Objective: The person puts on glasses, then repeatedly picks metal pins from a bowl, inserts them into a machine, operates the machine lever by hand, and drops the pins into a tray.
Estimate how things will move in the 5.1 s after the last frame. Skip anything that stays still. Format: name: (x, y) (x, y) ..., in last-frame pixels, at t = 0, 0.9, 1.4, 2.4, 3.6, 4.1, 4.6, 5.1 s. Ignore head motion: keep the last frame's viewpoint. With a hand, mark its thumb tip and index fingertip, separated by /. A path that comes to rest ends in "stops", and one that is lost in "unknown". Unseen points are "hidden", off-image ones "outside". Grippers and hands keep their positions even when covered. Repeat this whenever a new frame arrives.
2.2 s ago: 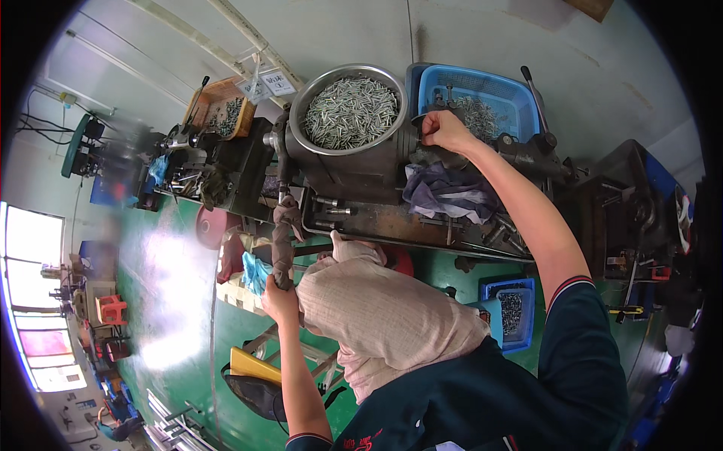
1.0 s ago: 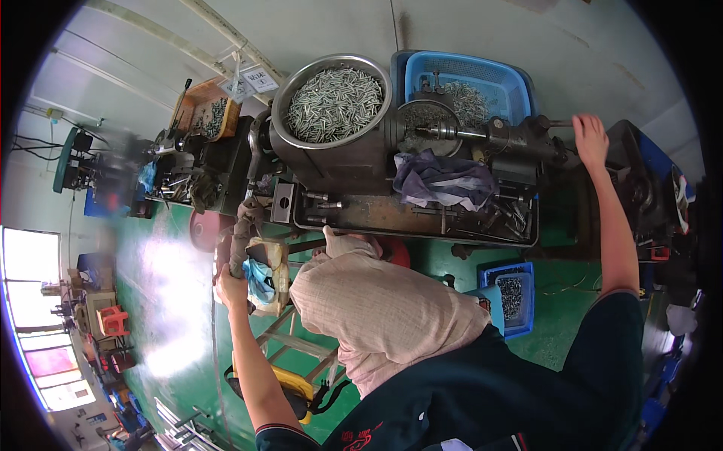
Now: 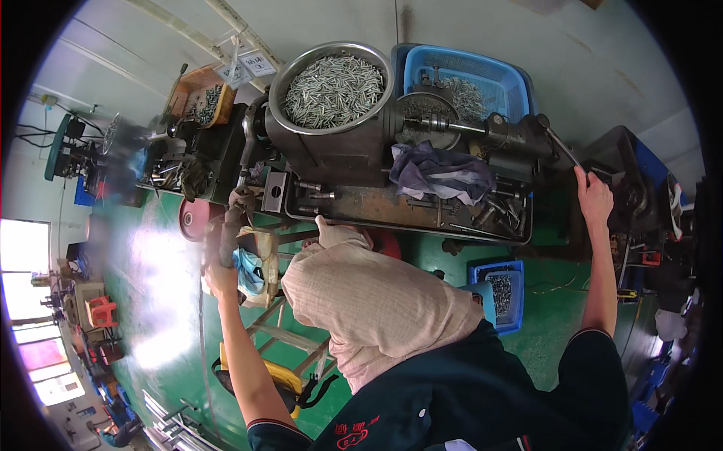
cloth-wrapped long lever: (234, 216) (268, 221) (267, 224) (267, 223) (266, 223) (241, 219) (237, 215) (234, 218)
metal feed lever with black knob: (566, 151) (529, 80) (529, 80) (529, 80) (529, 80) (529, 80) (543, 88) (566, 147)
small metal pin: hidden hidden hidden (379, 51) (406, 116) (408, 114) hidden hidden
left hand: (227, 261)/(222, 256) (272, 274)/(264, 270) (271, 276)/(264, 271) (272, 274)/(265, 271) (274, 270)/(263, 271) (234, 267)/(228, 261) (228, 263)/(226, 257) (227, 263)/(222, 255)
right hand: (578, 168)/(590, 185) (418, 119)/(418, 116) (441, 89)/(446, 86) (379, 57)/(381, 57) (412, 123)/(411, 114) (412, 121)/(414, 112) (531, 80)/(540, 81) (580, 165)/(590, 178)

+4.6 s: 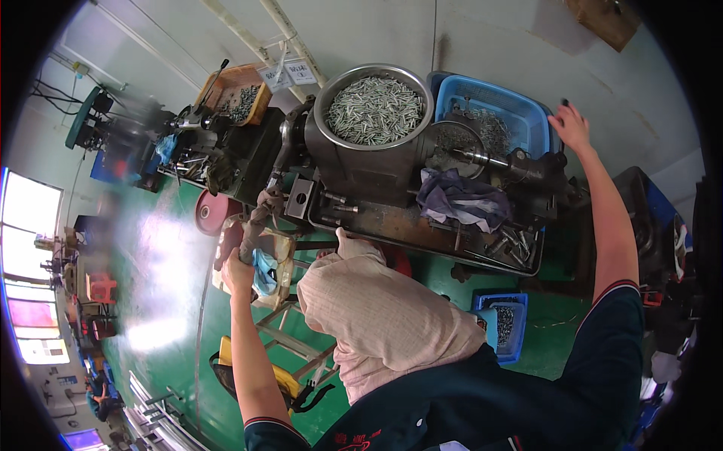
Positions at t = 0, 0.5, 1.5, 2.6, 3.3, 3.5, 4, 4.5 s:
cloth-wrapped long lever: (259, 215) (256, 218) (255, 218) (289, 226) stops
metal feed lever with black knob: (563, 126) (579, 184) (585, 169) (554, 119) stops
small metal pin: hidden hidden hidden hidden (358, 104) (391, 73) (453, 122) (436, 145)
left hand: (244, 260)/(242, 254) (243, 261)/(239, 252) (244, 263)/(241, 254) (285, 278)/(280, 273) stops
right hand: (552, 118)/(560, 119) (590, 202)/(599, 215) (589, 172)/(599, 170) (434, 83)/(437, 82) (367, 100)/(369, 97) (398, 83)/(401, 79) (456, 123)/(453, 119) (441, 150)/(440, 144)

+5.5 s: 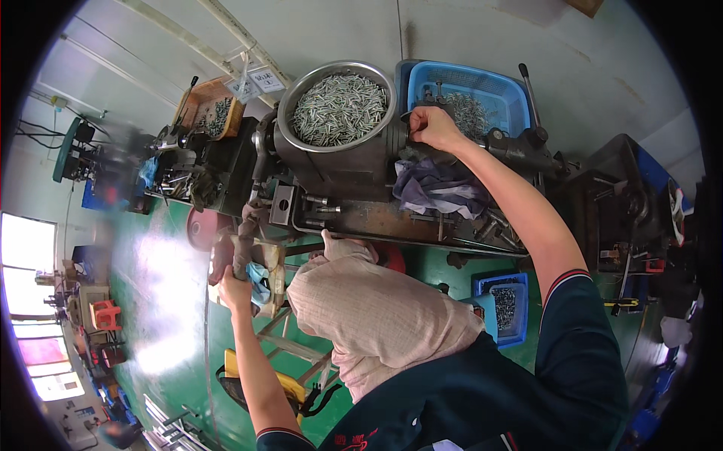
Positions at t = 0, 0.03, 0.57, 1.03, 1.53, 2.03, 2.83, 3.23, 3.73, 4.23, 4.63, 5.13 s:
cloth-wrapped long lever: (247, 228) (246, 227) (242, 226) (242, 228) (243, 229) (253, 230) (276, 233) (276, 233) (277, 234) (276, 231) (274, 232) (266, 230)
metal feed lever with black knob: (531, 96) (531, 96) (544, 103) (568, 163) (567, 162) (570, 139) (541, 99) stops
small metal pin: (409, 132) (411, 132) hidden hidden hidden hidden (428, 126) hidden hidden hidden hidden hidden
small metal pin: hidden hidden hidden hidden hidden hidden hidden (343, 107) (354, 72) (415, 131) stops
left hand: (241, 274)/(237, 271) (239, 272)/(235, 269) (236, 268)/(231, 266) (236, 269)/(230, 265) (236, 268)/(229, 260) (246, 276)/(241, 269) (278, 283)/(272, 280) (278, 285)/(271, 279) (281, 282)/(272, 278) (281, 280)/(271, 278) (279, 282)/(270, 280) (263, 281)/(257, 276)
right hand: (414, 138)/(415, 130) (414, 137)/(416, 130) (532, 96)/(540, 97) (581, 178)/(592, 189) (580, 180)/(590, 195) (574, 140)/(583, 134) (430, 124)/(433, 120) (350, 105)/(351, 102) (362, 76)/(364, 75) (421, 136)/(420, 129) stops

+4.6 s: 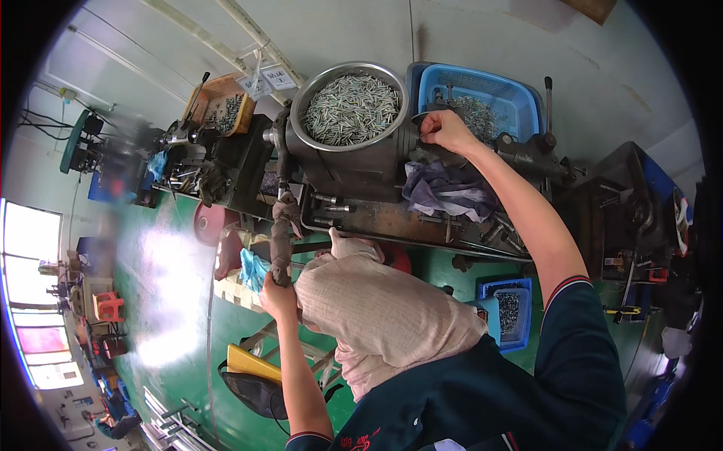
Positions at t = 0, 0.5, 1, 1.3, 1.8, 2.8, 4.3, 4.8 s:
cloth-wrapped long lever: (281, 230) (273, 227) (251, 224) (248, 224) (251, 224) (261, 225) (278, 253) (278, 253)
metal feed lever with black knob: (549, 105) (549, 105) (549, 105) (573, 132) (573, 170) (533, 97) stops
left hand: (285, 279)/(275, 277) (269, 278)/(263, 273) (242, 267)/(238, 263) (243, 267)/(239, 261) (243, 266)/(236, 257) (253, 274)/(247, 271) (233, 415)/(207, 384) outside
right hand: (426, 140)/(425, 134) (425, 140)/(428, 132) (482, 96)/(485, 95) (571, 122)/(578, 126) (585, 186)/(596, 202) (523, 121)/(529, 115) (472, 123)/(473, 110) unknown

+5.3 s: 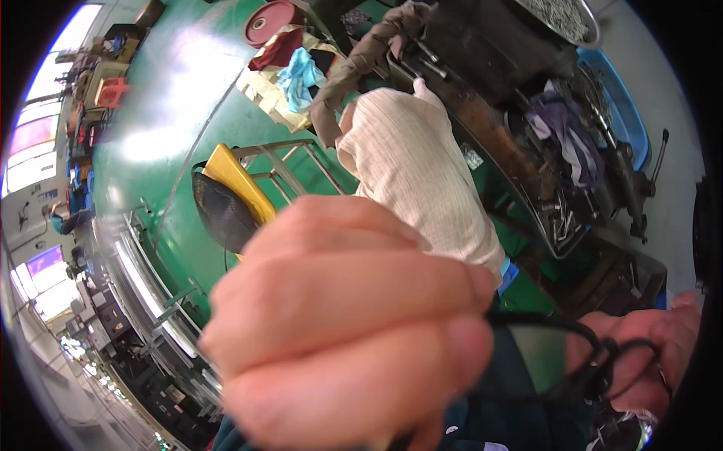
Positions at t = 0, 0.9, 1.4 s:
black-framed glasses: (554, 359) (418, 175) (252, 100)
left hand: outside/(434, 381) (405, 166)/(415, 162) (247, 117)/(252, 116)
right hand: (628, 434)/(647, 396) (545, 192)/(536, 170) (543, 203)/(541, 186)

